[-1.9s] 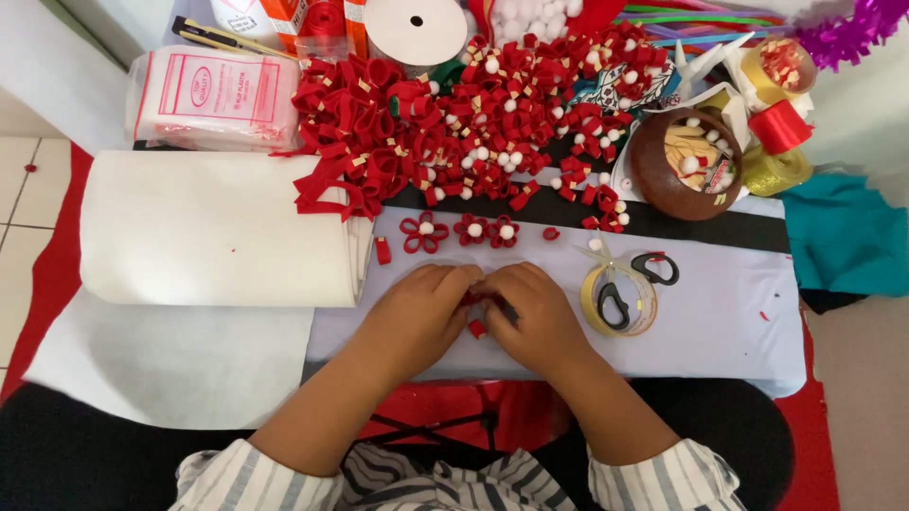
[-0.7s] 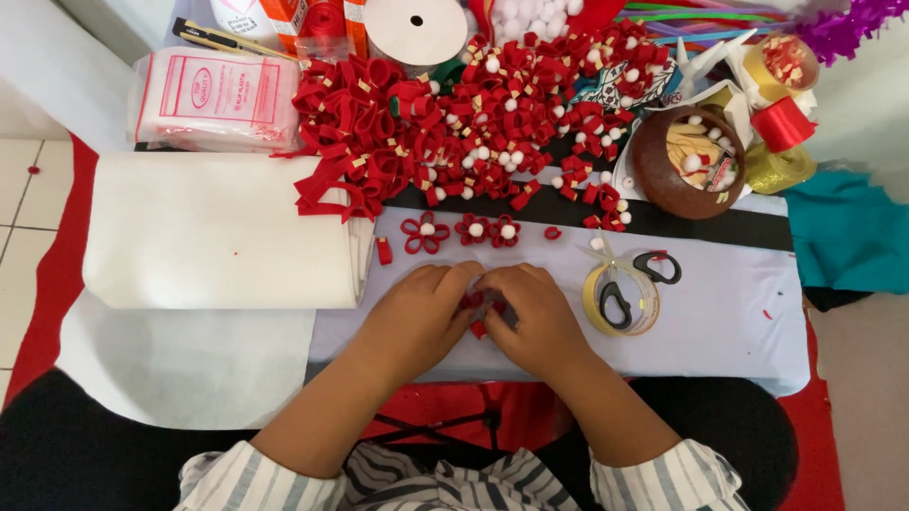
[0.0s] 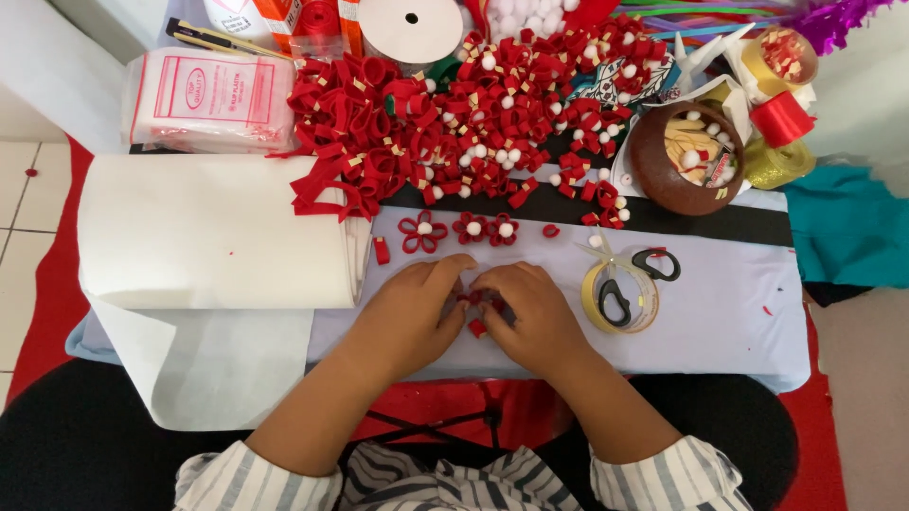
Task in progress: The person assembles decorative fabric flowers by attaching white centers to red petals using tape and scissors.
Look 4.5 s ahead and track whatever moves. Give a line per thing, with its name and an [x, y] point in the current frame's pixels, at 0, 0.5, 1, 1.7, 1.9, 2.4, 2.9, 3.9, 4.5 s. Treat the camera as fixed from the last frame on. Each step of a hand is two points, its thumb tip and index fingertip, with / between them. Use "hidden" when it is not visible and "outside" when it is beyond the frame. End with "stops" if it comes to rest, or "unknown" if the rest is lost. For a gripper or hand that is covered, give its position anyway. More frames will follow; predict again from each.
red felt petal loop: [497, 302] [494, 305] [491, 304] [490, 313] [490, 316] [480, 310] stops
left hand: [463, 304]/[468, 261] [464, 298]/[469, 261] [451, 285]/[460, 259] [452, 287]/[461, 274] [452, 287]/[461, 274] [453, 289]/[463, 279] stops
right hand: [481, 300]/[471, 285] [505, 292]/[490, 275] [501, 304]/[506, 294] [502, 316]/[501, 313] [494, 318]/[496, 315] [486, 312]/[487, 312] [483, 310]/[483, 298] [483, 315]/[490, 301] [538, 280]/[537, 269]

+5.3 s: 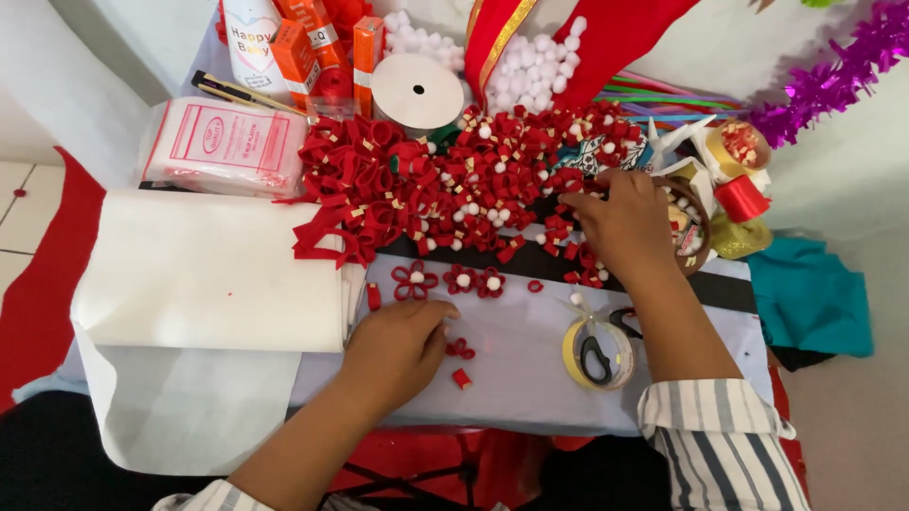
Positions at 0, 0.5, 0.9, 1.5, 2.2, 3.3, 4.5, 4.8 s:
red felt petal loop: hidden hidden hidden [586, 219] [491, 357] [485, 379] [471, 362] [475, 368]
left hand: [441, 330]/[452, 316] [443, 329]/[452, 320] [440, 328]/[452, 322] [436, 323]/[449, 316] [481, 379]/[489, 347] [475, 383]/[483, 359] [463, 356]/[474, 345] [469, 364]/[478, 353]
right hand: [578, 207]/[570, 202] [606, 203]/[609, 198] [600, 207]/[602, 202] [578, 215]/[584, 210] [500, 375]/[502, 360] [512, 388]/[504, 375] [472, 369]/[481, 363] [483, 369]/[486, 367]

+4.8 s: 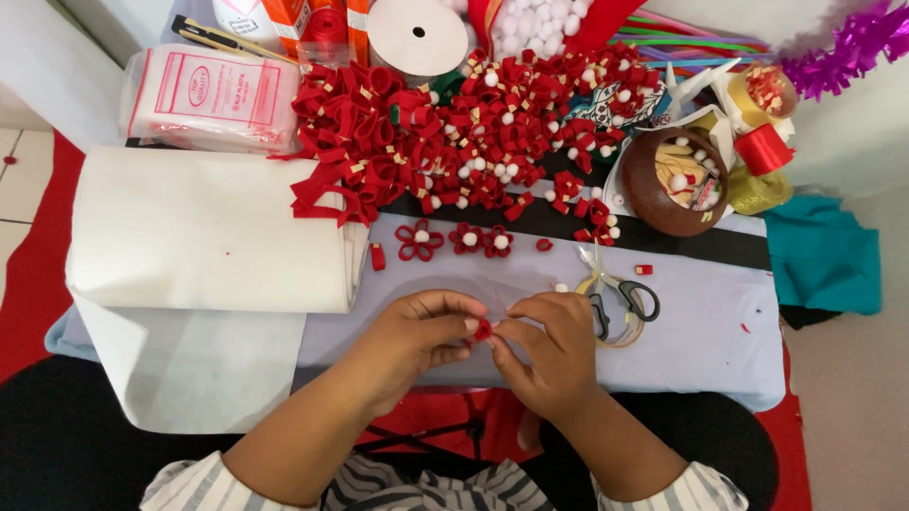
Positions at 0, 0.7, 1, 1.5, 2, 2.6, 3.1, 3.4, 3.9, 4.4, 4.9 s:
red felt petal loop: [470, 339] [470, 339] [470, 339] [470, 339] [470, 339] [470, 339] [477, 341] [500, 342] hidden hidden hidden
red felt petal loop: [481, 329] [493, 324] [493, 325] hidden hidden hidden hidden hidden [459, 327] [456, 317] [457, 318]
left hand: [474, 325]/[484, 314] [480, 327]/[490, 316] [472, 319]/[486, 315] [480, 338]/[496, 332] [447, 331]/[450, 330] [443, 328]/[444, 328] [440, 331]/[444, 328] [442, 327]/[444, 327] [453, 324]/[452, 324] [451, 321]/[451, 318] [447, 321]/[449, 316]
right hand: [489, 330]/[492, 328] [501, 319]/[503, 322] [495, 325]/[499, 326] [494, 332]/[498, 333] [498, 319]/[501, 317] [467, 352]/[488, 333] [475, 349]/[488, 343] [501, 350]/[512, 352] [485, 317]/[490, 306] [479, 319]/[462, 285] [476, 322]/[461, 287]

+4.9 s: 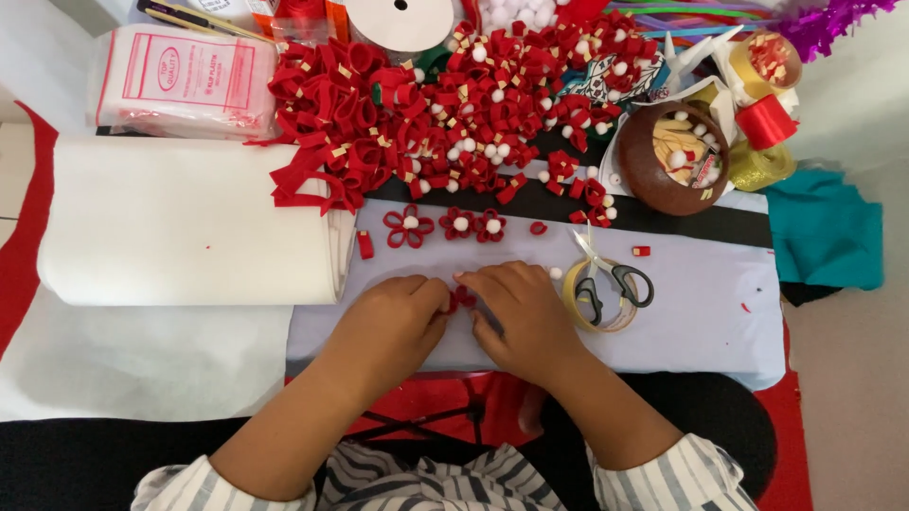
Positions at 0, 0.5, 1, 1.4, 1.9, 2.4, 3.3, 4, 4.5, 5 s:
left hand: [442, 307]/[444, 302] [441, 311]/[443, 296] [445, 312]/[448, 296] [445, 316]/[450, 299] [451, 318]/[451, 298] [458, 303]/[449, 303] [463, 307]/[456, 296] stops

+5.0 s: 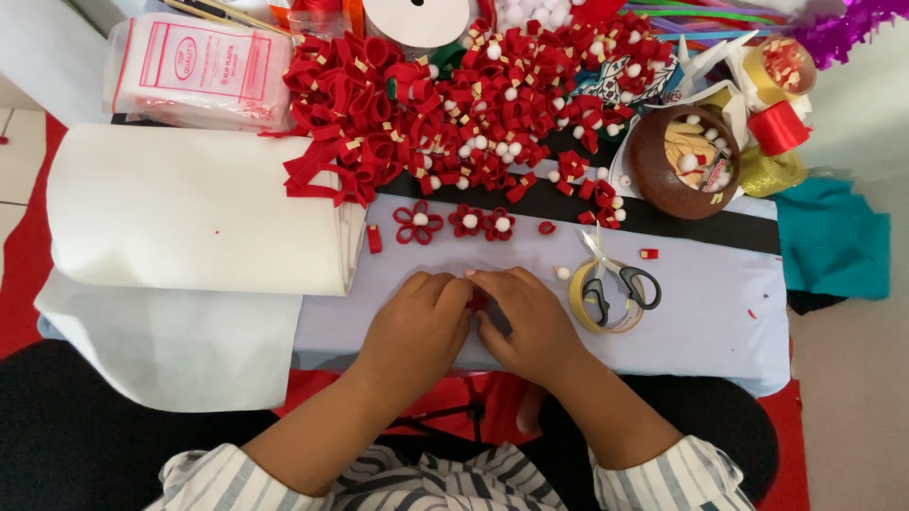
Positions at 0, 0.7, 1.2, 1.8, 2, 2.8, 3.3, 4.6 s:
left hand: [467, 298]/[467, 290] [465, 305]/[467, 288] [470, 307]/[467, 290] [467, 307]/[466, 289] [464, 305]/[463, 287] [456, 297]/[462, 279] [453, 290]/[454, 282] [453, 288]/[444, 295]

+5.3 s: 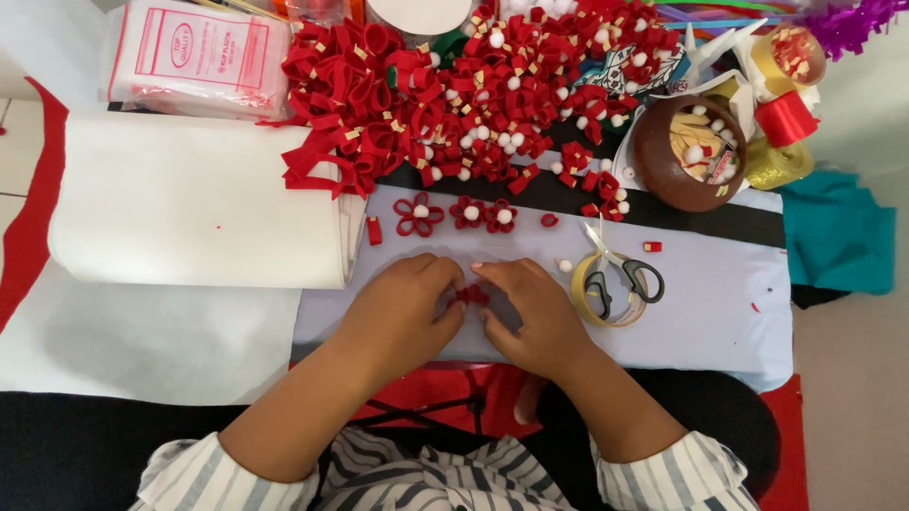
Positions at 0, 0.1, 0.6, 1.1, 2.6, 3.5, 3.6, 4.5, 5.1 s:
red felt petal loop: hidden hidden hidden hidden hidden hidden hidden [598, 122] [622, 141]
left hand: [461, 299]/[457, 287] [461, 312]/[459, 291] [465, 308]/[460, 291] [459, 303]/[456, 294] [448, 306]/[472, 277] [453, 298]/[470, 278] [454, 301]/[472, 276] [448, 320]/[468, 265] [445, 320]/[463, 266]
right hand: [484, 307]/[474, 265] [486, 305]/[473, 267] [491, 303]/[482, 267] [487, 306]/[478, 266] [496, 293]/[477, 265] [491, 297]/[478, 265] [492, 296]/[478, 262] [597, 133]/[602, 124] [637, 143]/[632, 129]

